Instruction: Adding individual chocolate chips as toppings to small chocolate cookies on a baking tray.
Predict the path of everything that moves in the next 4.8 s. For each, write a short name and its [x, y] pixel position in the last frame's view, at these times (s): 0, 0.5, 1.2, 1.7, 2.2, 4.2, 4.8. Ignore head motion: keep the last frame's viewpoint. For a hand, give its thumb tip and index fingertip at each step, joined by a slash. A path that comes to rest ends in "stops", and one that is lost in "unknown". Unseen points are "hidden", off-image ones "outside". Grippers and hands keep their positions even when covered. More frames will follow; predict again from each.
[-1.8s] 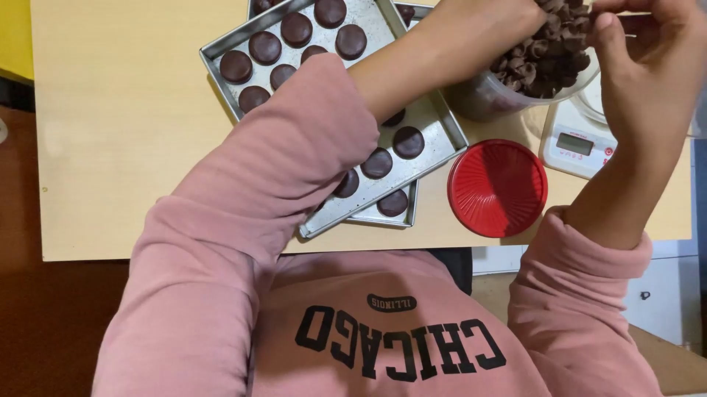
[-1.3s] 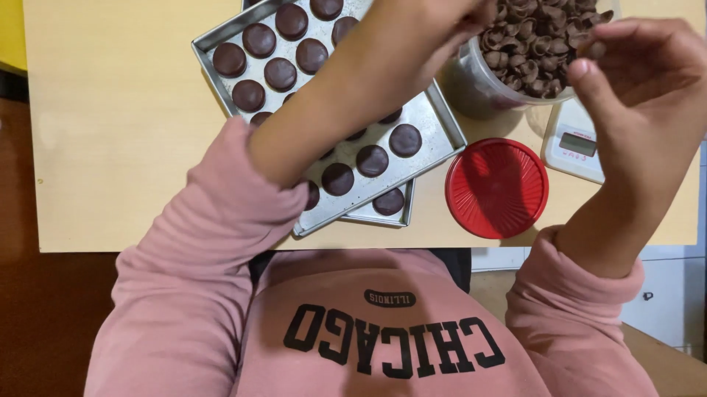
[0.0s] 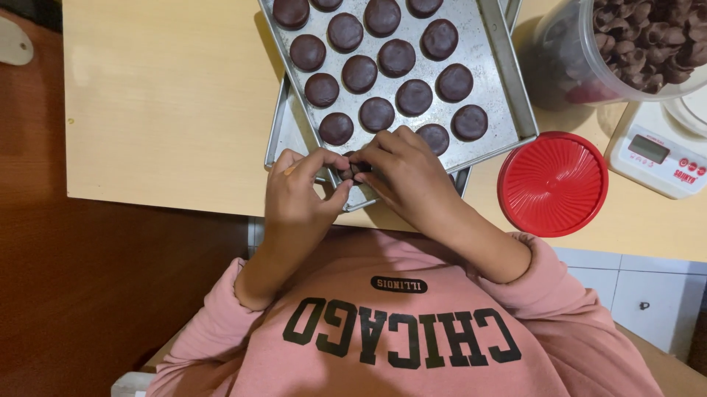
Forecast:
left hand: [345, 183]/[344, 170] [350, 180]/[346, 168] [346, 180]/[343, 167] [344, 179]/[342, 166] [343, 179]/[342, 166] [604, 47]/[636, 39] [613, 39]/[622, 29]
right hand: [360, 176]/[358, 165] [360, 174]/[359, 165] [361, 173]/[359, 162] [358, 175]/[355, 164] [359, 172]/[358, 167] [675, 44]/[670, 29] [697, 19]/[691, 9]

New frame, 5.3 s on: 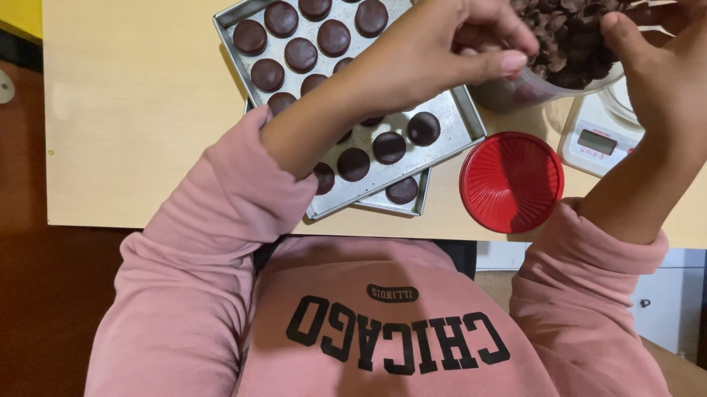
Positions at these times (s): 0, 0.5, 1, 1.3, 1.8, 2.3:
brown chocolate chip: hidden [615, 20] [617, 12] [357, 165] [324, 173] [325, 175]
brown chocolate chip: hidden [340, 107] [299, 121] [297, 131] stops
left hand: [522, 66]/[532, 53] [346, 115]/[351, 95] [308, 133]/[308, 111] [306, 139]/[304, 124] [304, 138]/[300, 123] [300, 137]/[296, 120]
right hand: [609, 12]/outside [607, 31]/[619, 10] [598, 17]/[618, 2] [367, 170]/[361, 153] [332, 177]/[317, 168] [333, 180]/[314, 167]

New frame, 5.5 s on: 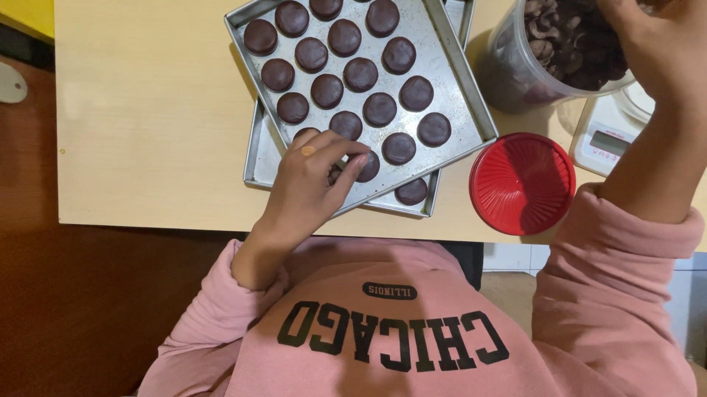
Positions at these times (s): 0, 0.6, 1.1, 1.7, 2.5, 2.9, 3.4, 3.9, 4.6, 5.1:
brown chocolate chip: hidden [386, 146] [376, 145] [382, 135] [371, 153] [364, 163] [363, 165] [362, 165] hidden hidden
brown chocolate chip: hidden [378, 141] [369, 146] [321, 124] [321, 129] [321, 130] [319, 130] [326, 134] [346, 143] [352, 144]
left hand: [365, 159]/[367, 153] [387, 152]/[385, 124] [378, 156]/[374, 129] [327, 134]/[320, 109] [325, 138]/[319, 114] [324, 140]/[318, 115] [324, 140]/[318, 116] [332, 143]/[326, 118] [352, 149]/[344, 133] [359, 149]/[352, 133]

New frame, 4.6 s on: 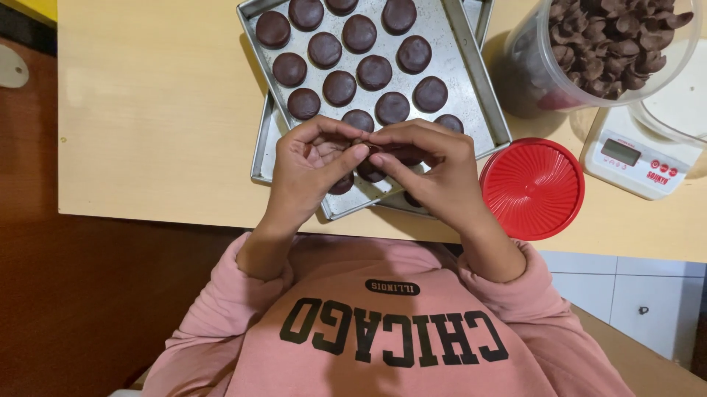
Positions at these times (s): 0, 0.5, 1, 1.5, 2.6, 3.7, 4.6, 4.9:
brown chocolate chip: [362, 142] [369, 144] [357, 136] [315, 103] [294, 125] [313, 127] [318, 130] [319, 133]
brown chocolate chip: hidden hidden [394, 153] [353, 117] [386, 151] [383, 161] stops
left hand: [368, 149]/[360, 132] [376, 150]/[368, 133] [362, 143]/[353, 129] [299, 113]/[292, 102] [287, 120]/[285, 112] [308, 121]/[304, 109] [315, 125]/[310, 113] [318, 126]/[313, 114]
right hand: [374, 155]/[372, 137] [374, 165]/[378, 147] [401, 154]/[394, 147] [361, 118]/[355, 111] [389, 157]/[397, 148] [391, 169]/[389, 156] stops

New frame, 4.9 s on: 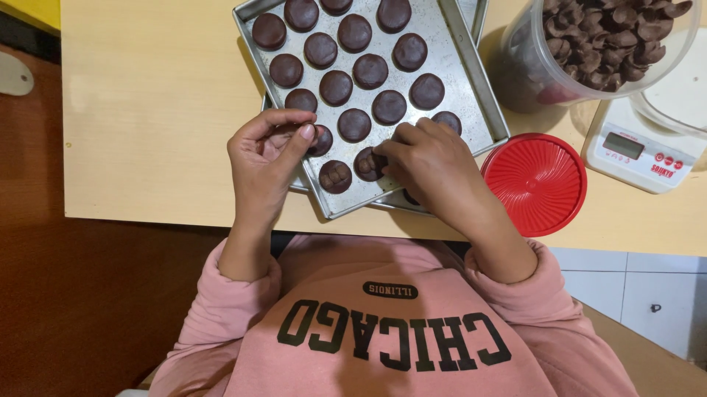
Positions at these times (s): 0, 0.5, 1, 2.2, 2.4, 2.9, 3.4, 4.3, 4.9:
brown chocolate chip: [315, 132] [319, 132] [366, 141] [351, 138] [348, 137] [348, 137] [368, 145] hidden hidden
left hand: [314, 126]/[309, 114] [320, 129]/[317, 117] [365, 147]/[363, 133] [351, 135]/[348, 123] [346, 132]/[346, 121] [345, 133]/[345, 122] [377, 155]/[370, 124] [378, 150]/[383, 134] [391, 159]/[394, 148]
right hand: [388, 165]/[383, 156] [376, 172]/[371, 170] [367, 156]/[364, 134] [402, 156]/[395, 147] [401, 156]/[396, 149] [400, 155]/[399, 151] [393, 144]/[387, 132] [406, 144]/[404, 137] [419, 146]/[410, 138]

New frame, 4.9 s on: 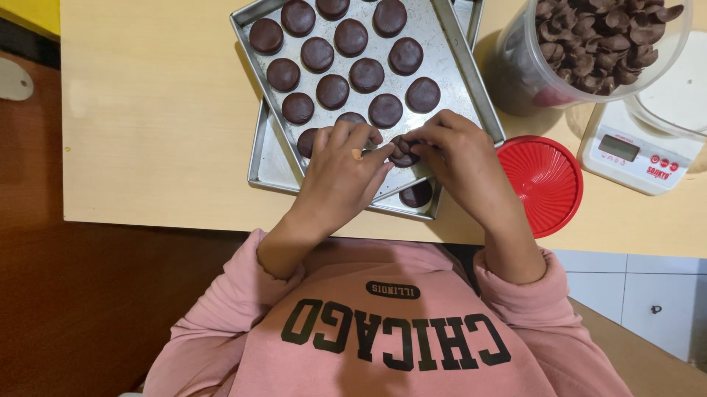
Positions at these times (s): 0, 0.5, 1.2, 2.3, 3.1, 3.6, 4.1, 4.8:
brown chocolate chip: hidden hidden hidden hidden [608, 11] [424, 134] [415, 148] [415, 147]
left hand: [387, 162]/[391, 150] [387, 162]/[391, 151] [388, 163]/[396, 146] [377, 169]/[405, 148] [373, 169]/[405, 149] [380, 166]/[404, 149] stops
right hand: [416, 148]/[406, 141] [413, 150]/[405, 143] [421, 145]/[417, 134] [597, 11]/[591, 15] [619, 5]/[620, 11] [424, 142]/[424, 122] [412, 154]/[410, 143] [417, 155]/[408, 137]

